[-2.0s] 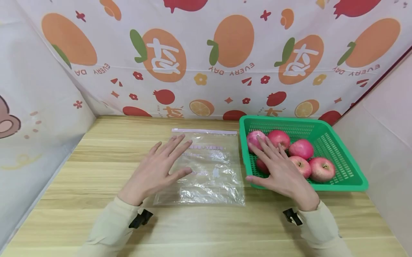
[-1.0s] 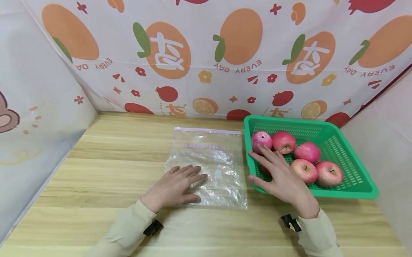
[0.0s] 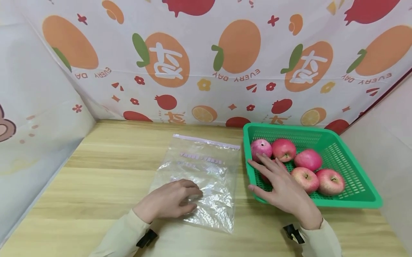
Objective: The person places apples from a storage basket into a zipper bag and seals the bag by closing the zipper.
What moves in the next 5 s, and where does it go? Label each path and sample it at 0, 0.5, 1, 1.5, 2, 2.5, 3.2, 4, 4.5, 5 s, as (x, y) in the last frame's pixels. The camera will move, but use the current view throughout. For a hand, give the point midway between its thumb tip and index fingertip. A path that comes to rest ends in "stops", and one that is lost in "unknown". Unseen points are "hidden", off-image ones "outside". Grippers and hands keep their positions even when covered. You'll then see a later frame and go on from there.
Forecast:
clear plastic zipper bag: (198, 178) (199, 177) (194, 181) (185, 183) (188, 183) (186, 183) (179, 184) (178, 184) (168, 182) (159, 176)
left hand: (187, 201) (191, 194) (195, 210) (186, 210) (182, 216) (192, 214) (201, 210) (216, 208) (200, 199) (183, 187)

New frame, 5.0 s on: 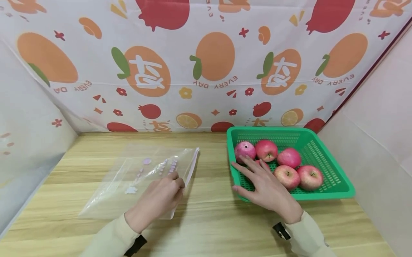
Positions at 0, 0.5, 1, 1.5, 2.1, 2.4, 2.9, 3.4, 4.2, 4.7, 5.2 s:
clear plastic zipper bag: (145, 181) (143, 174) (156, 167) (169, 166) (179, 164) (185, 166) (186, 165) (184, 164) (187, 168) (186, 169) (189, 172)
left hand: (169, 191) (163, 184) (167, 182) (174, 186) (173, 178) (168, 171) (160, 162) (151, 158) (153, 160) (150, 159) (156, 161)
right hand: (221, 176) (221, 176) (205, 171) (198, 168) (197, 173) (200, 174) (200, 175) (205, 177) stops

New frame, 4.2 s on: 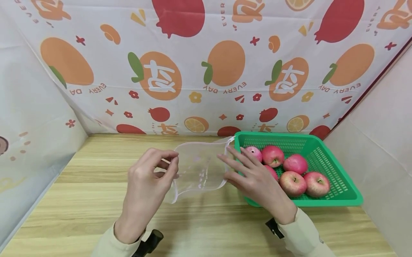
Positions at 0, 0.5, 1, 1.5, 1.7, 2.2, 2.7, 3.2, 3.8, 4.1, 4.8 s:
clear plastic zipper bag: (198, 169) (197, 170) (200, 173) (200, 174) (197, 176) (197, 176) (194, 179) (191, 178) (190, 176) stops
right hand: (215, 178) (215, 178) (215, 178) (217, 179) (220, 179) (219, 183) (219, 184) (229, 169) (239, 148) (241, 141) (242, 137)

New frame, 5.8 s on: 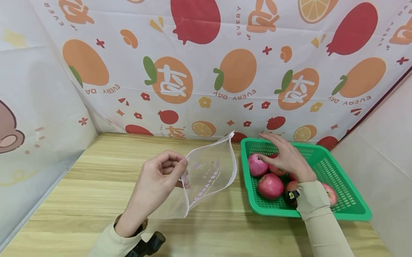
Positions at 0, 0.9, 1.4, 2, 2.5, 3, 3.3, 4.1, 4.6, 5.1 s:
red apple: (277, 165) (277, 165) (276, 163) (278, 164) (277, 164) (276, 165) (277, 165) (276, 160) (276, 154) (274, 151)
right hand: (249, 147) (249, 157) (252, 159) (261, 161) (263, 163) (262, 165) (262, 164) (263, 159) (263, 154) (262, 149)

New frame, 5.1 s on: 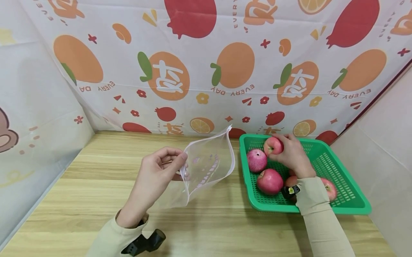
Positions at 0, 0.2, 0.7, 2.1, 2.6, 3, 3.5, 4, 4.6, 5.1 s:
clear plastic zipper bag: (198, 168) (199, 168) (199, 167) (202, 167) (202, 168) (203, 169) (204, 169) (204, 171) stops
red apple: (274, 147) (273, 146) (273, 141) (273, 128) (270, 128) (266, 129) (257, 134) (248, 140) (241, 145) (236, 149)
left hand: (175, 158) (175, 156) (176, 155) (179, 156) (181, 157) (182, 158) (183, 158) (185, 159) stops
right hand: (261, 145) (259, 143) (260, 137) (262, 128) (259, 128) (255, 130) (248, 136) (239, 142) (231, 148) (225, 153)

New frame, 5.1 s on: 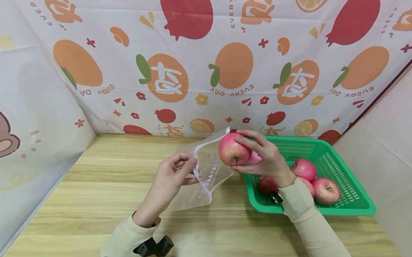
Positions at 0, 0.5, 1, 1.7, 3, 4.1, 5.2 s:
clear plastic zipper bag: (203, 176) (200, 178) (196, 180) (194, 182) stops
red apple: (234, 150) (227, 155) (224, 157) (221, 158) (177, 191) stops
left hand: (186, 162) (185, 162) (184, 161) (183, 162) (176, 158) stops
right hand: (224, 155) (213, 160) (211, 161) (208, 162) (233, 142) (264, 142) (278, 156)

